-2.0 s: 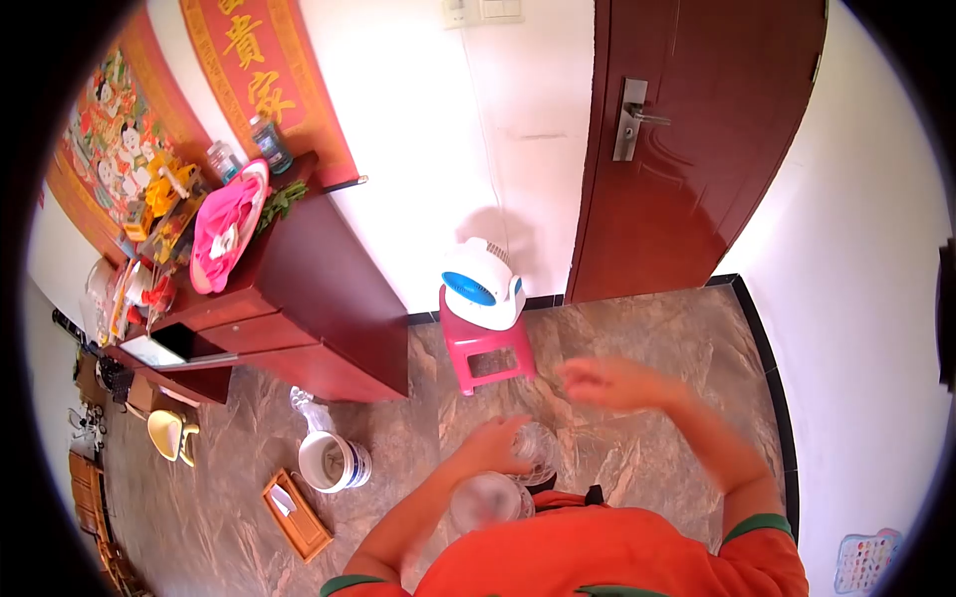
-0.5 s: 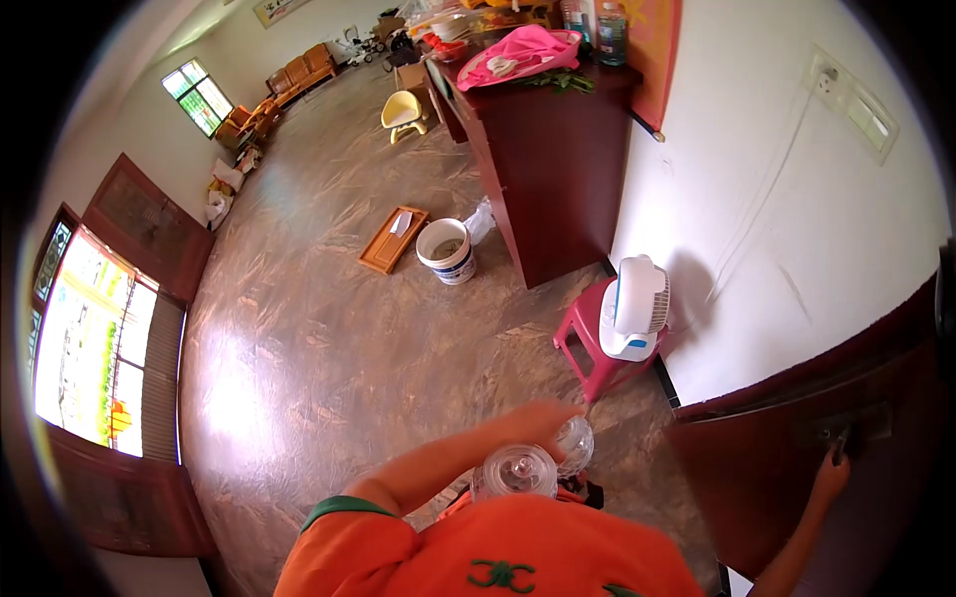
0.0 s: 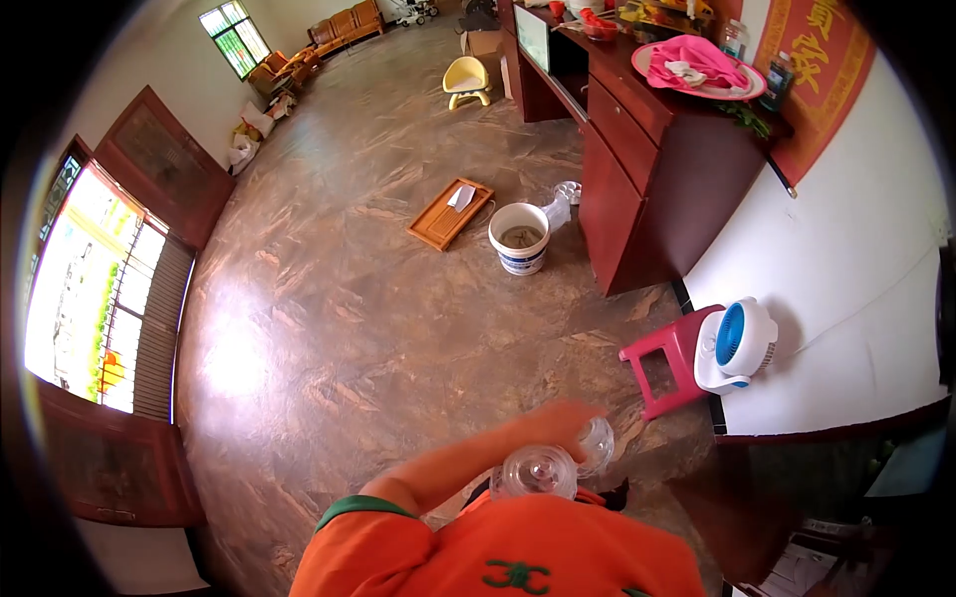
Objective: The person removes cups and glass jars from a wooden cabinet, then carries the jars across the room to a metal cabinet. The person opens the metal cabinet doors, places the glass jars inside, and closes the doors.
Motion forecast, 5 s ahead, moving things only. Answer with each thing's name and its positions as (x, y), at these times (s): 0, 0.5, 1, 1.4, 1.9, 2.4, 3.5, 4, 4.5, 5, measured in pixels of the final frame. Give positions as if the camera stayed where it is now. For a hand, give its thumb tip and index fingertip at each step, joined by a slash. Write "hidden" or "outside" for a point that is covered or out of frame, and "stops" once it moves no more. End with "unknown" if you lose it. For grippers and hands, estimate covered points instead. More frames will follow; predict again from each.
dark red wooden door: (777, 507) hidden hidden hidden hidden hidden hidden hidden outside outside
round lidded glass jar: (593, 445) (440, 328) (393, 210) (382, 144) (388, 108) (431, 79) (452, 64) (434, 77) (407, 107) (394, 175)
round lidded glass jar: (536, 476) (392, 365) (354, 242) (349, 163) (359, 121) (412, 84) (436, 65) (408, 82) (374, 105) (369, 154)
round lidded glass jar: hidden hidden hidden hidden outside outside outside (453, 8) (470, 110) (464, 208)
left hand: (581, 456)/(603, 413) (429, 337)/(440, 299) (384, 217)/(387, 196) (375, 148)/(383, 135) (382, 109)/(391, 101) (427, 78)/(427, 78) (450, 62)/(446, 65) (429, 78)/(434, 73) (398, 108)/(420, 100) (388, 171)/(418, 171)
right hand: (834, 568)/(834, 577) (623, 395)/(629, 399) (510, 187)/(513, 190) (459, 179)/(466, 182) (456, 71)/(471, 64) outside outside outside (471, 85)/(486, 88) (441, 194)/(457, 185)

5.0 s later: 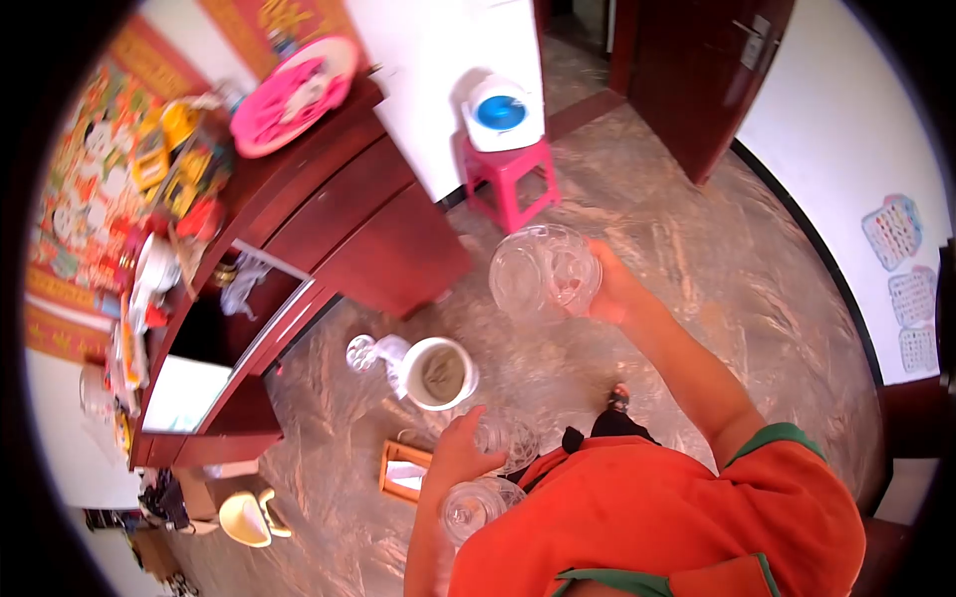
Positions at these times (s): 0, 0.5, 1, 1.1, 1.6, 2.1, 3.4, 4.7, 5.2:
round lidded glass jar: (505, 442) (681, 284) (679, 129) (672, 112) (651, 37) (599, 4) outside (249, 105) (199, 155)
round lidded glass jar: (481, 510) (655, 339) (655, 145) (650, 121) (640, 42) (595, 9) outside (254, 99) (199, 153)
round lidded glass jar: (544, 275) (730, 206) (747, 152) (747, 143) (693, 46) (628, 3) outside (258, 105) (193, 160)
left hand: (503, 456)/(484, 407) (678, 295)/(664, 255) (674, 132)/(671, 120) (669, 112)/(668, 103) (649, 37)/(643, 34) (598, 4)/(592, 0) outside/(428, 4) (250, 102)/(244, 114) (198, 154)/(195, 164)
right hand: (581, 240)/(548, 247) (768, 184)/(745, 182) (768, 129)/(754, 131) (765, 119)/(751, 121) (700, 26)/(691, 28) outside outside (251, 94)/(252, 98) (188, 148)/(189, 153)

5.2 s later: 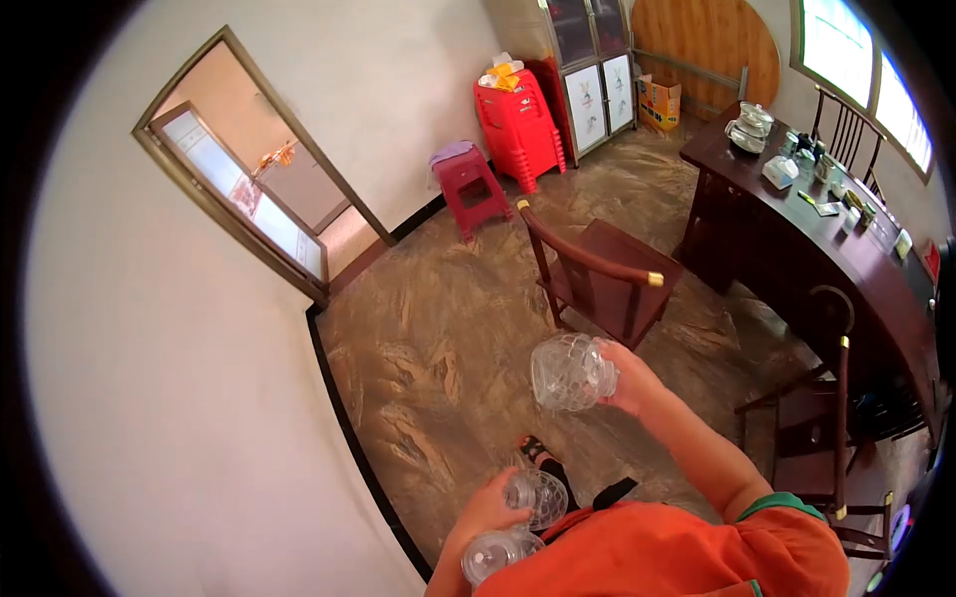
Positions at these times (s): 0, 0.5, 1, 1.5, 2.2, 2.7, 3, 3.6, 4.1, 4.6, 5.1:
round lidded glass jar: (536, 498) (449, 279) (458, 169) (494, 118) (591, 80) (614, 83) (629, 104) (631, 132) stops
round lidded glass jar: (500, 558) (408, 307) (422, 177) (464, 119) (568, 78) (599, 78) (617, 99) (623, 130) stops
round lidded glass jar: (572, 372) (578, 207) (548, 145) (576, 151) (637, 95) (638, 103) (634, 120) (626, 148) stops
left hand: (527, 513)/(513, 469) (439, 280)/(444, 264) (450, 168)/(464, 161) (487, 117)/(503, 114) (587, 79)/(595, 80) (612, 81)/(613, 84) (627, 103)/(625, 104) (630, 132)/(626, 131) stops
right hand: (606, 347)/(594, 344) (592, 183)/(587, 186) (553, 123)/(567, 132) (577, 131)/(594, 137) (632, 87)/(640, 82) (635, 100)/(633, 93) (632, 118)/(627, 112) (627, 148)/(622, 141) (626, 149)/(621, 141) (616, 124)/(617, 121) (607, 100)/(609, 103)

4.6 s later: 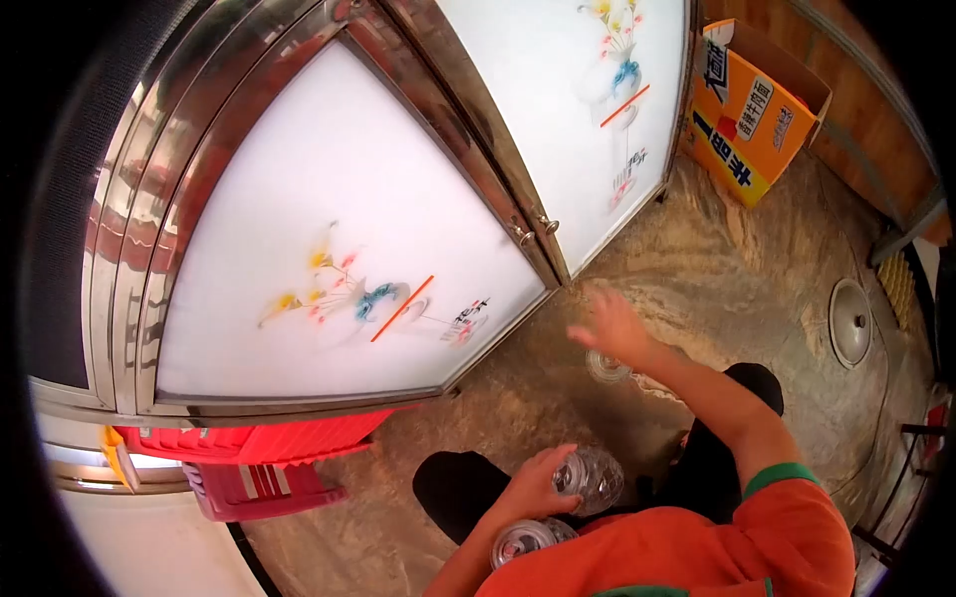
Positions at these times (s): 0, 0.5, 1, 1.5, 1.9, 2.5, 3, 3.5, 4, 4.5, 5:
round lidded glass jar: (589, 481) (593, 479) (586, 477) (586, 470) (591, 472) (616, 457) (649, 441) (669, 419) (690, 97) (540, 26) (534, 35)
round lidded glass jar: (530, 543) (533, 539) (529, 538) (526, 531) (526, 524) (548, 528) (601, 548) (637, 536) (717, 255) (607, 63) (590, 61)
steel-framed white cabinet door with flower print: (590, 112) (591, 95) (593, 96) (667, 117) (793, 143) (802, 108) stops
left hand: (576, 499)/(573, 446) (581, 497)/(579, 443) (574, 496)/(570, 441) (572, 491)/(573, 437) (580, 492)/(580, 438) (607, 482)/(601, 426) (634, 457)/(632, 423) (662, 441)/(639, 387) (695, 119)/(643, 34) (556, 23)/outside (550, 23)/(531, 1)
right hand: (578, 331)/(591, 290) (540, 220)/(555, 229) (548, 218)/(550, 231) (635, 264)/(629, 283) (774, 281)/(754, 290) (681, 499)/(653, 474) (656, 546)/(597, 551) (698, 537)/(642, 530) (832, 270)/(808, 170) (641, 39)/outside (593, 37)/(583, 4)

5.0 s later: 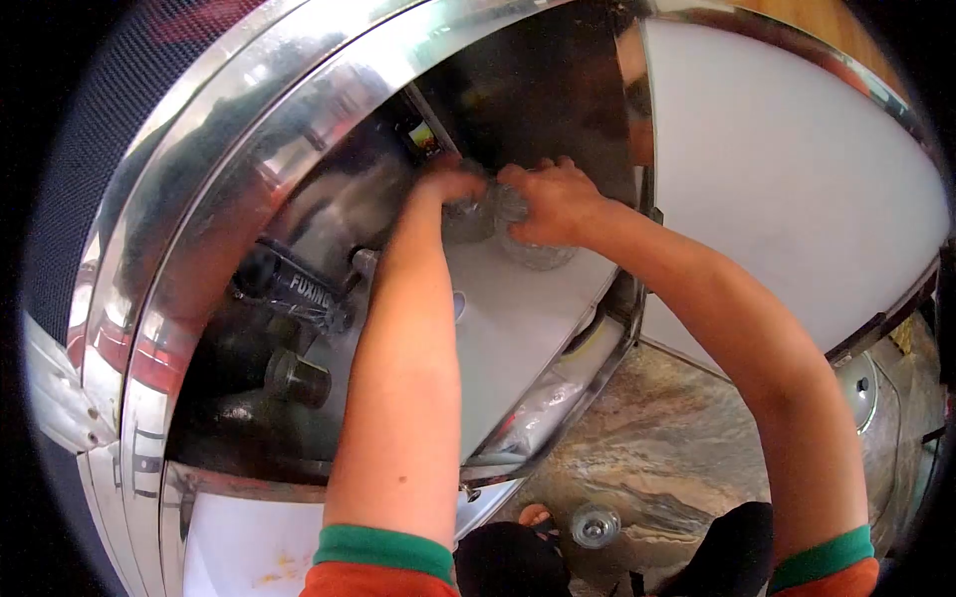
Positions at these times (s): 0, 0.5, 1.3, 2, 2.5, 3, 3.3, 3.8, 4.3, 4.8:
round lidded glass jar: (468, 209) (464, 199) (451, 172) (451, 181) stops
round lidded glass jar: (535, 227) (522, 210) (507, 187) (512, 194) stops
round lidded glass jar: (595, 527) (595, 527) (595, 527) (595, 527) (601, 520) (612, 525) (658, 472) (407, 226) (398, 221) (402, 214)
left hand: (480, 196)/(460, 161) (473, 185)/(456, 148) (476, 196)/(423, 165) (667, 411)/(660, 387) (606, 545)/(604, 506) (617, 545)/(615, 506) (658, 501)/(640, 425) (413, 211)/(375, 174) (398, 203)/(371, 175) (407, 201)/(381, 173)
right hand: (523, 231)/(507, 179) (507, 217)/(493, 166) (531, 231)/(524, 154) (680, 401)/(684, 367) (710, 433)/(707, 425) (710, 438)/(707, 433) (709, 432)/(705, 428) (721, 439)/(718, 435) (749, 446)/(744, 444) (751, 447)/(746, 444)

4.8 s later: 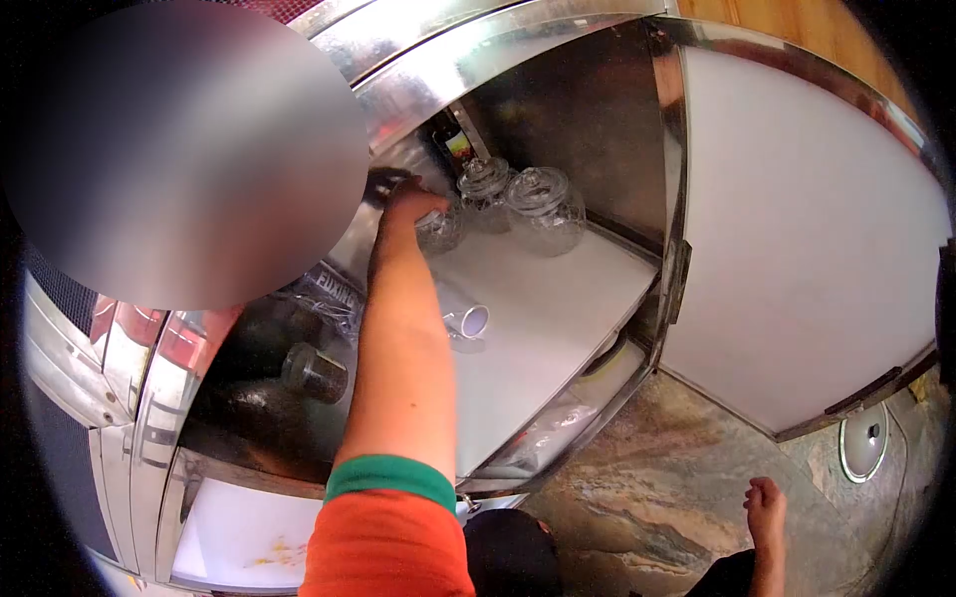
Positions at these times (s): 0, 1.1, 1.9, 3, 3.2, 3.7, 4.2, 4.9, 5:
steel-framed white cabinet door with flower print: (799, 239) (803, 245) (759, 370) (636, 371) (596, 363) (595, 371) (602, 356) (602, 359) (599, 364)
left hand: (441, 210)/(417, 179) (721, 544)/(743, 515) outside outside (296, 569)/(359, 538) (295, 553)/(359, 526) (383, 512)/(405, 485) (364, 551)/(435, 496) (358, 546)/(434, 493)
right hand: (756, 488)/(751, 485) (908, 358)/(906, 343) (810, 511)/(804, 496) unknown

